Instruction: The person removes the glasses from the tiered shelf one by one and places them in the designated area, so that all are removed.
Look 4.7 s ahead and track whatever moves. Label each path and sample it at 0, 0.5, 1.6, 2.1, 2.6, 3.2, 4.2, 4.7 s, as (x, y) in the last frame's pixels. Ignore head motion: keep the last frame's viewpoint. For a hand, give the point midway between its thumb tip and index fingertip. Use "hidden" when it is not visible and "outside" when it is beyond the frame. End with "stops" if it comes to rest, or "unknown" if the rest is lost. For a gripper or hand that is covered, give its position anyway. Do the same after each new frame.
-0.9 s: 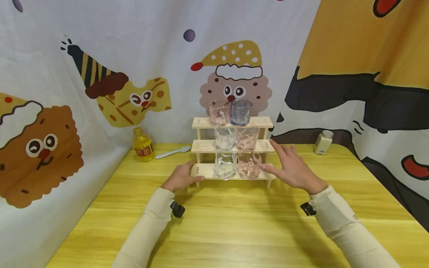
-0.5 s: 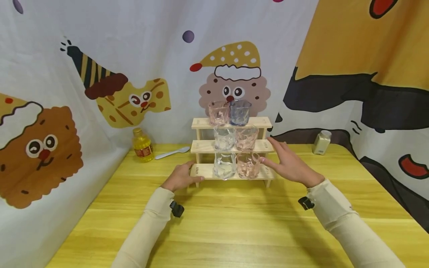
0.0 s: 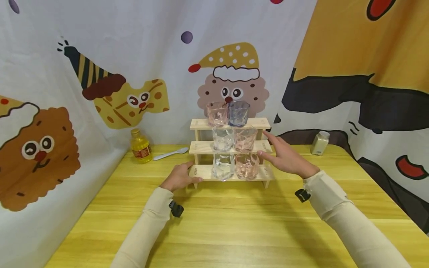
blue-gray glass: (238, 114) (238, 114) (238, 114) (238, 114) (237, 114) (237, 114) (247, 106) (261, 112)
right hand: (262, 141) (259, 134) (253, 114) (246, 107) (241, 106) (240, 106) (249, 99) (265, 103)

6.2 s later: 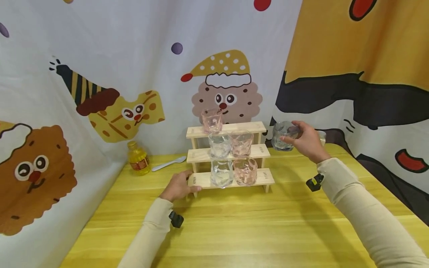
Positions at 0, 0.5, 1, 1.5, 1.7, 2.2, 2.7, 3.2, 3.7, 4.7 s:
blue-gray glass: (284, 136) (284, 143) (283, 149) (282, 153) stops
right hand: (288, 129) (288, 136) (288, 143) (286, 148) (286, 149) (285, 151) (284, 151) (284, 152) (285, 142) (241, 117)

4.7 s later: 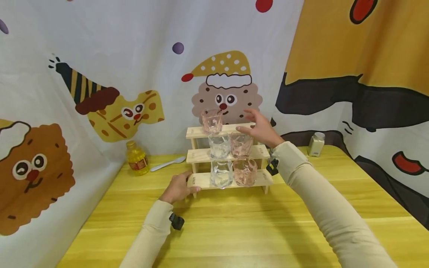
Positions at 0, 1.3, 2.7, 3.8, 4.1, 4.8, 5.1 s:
pink glass: (212, 121) (213, 121) (220, 115) (264, 123) (276, 123) (298, 131) (304, 134)
right hand: (242, 118) (214, 114) (221, 105) (267, 111) (280, 114) (302, 121) (309, 125)

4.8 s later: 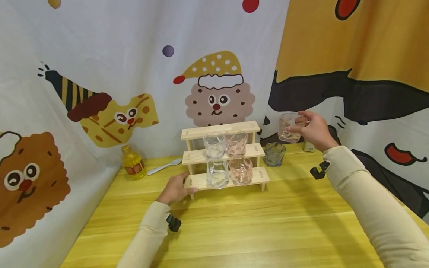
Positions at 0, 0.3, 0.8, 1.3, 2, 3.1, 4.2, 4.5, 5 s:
pink glass: (291, 127) (297, 130) (299, 140) (300, 149) (296, 155) stops
right hand: (294, 118) (301, 121) (305, 132) (304, 141) (301, 148) (299, 149) (248, 140) (240, 138) (235, 135)

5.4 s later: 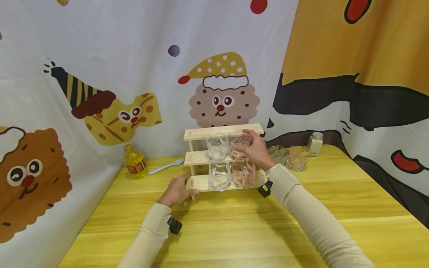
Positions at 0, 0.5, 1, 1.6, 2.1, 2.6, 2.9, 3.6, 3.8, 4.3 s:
pink glass: (239, 146) (242, 146) (256, 144) (292, 148) (312, 152) (328, 156) (327, 158) (323, 162) stops
right hand: (239, 137) (241, 137) (258, 134) (293, 140) (314, 142) (334, 145) (333, 149) (330, 152) (328, 152) (327, 151)

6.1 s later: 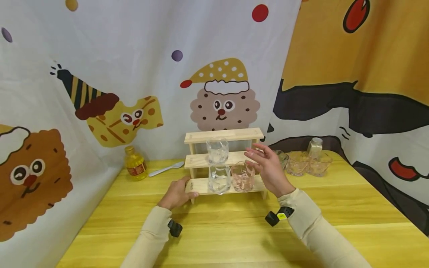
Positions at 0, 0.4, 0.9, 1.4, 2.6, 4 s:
clear glass: (217, 151) (217, 151) (217, 151) (217, 151) (267, 160) (284, 180)
right hand: (253, 148) (227, 145) (217, 142) (216, 144) (269, 151) (285, 175)

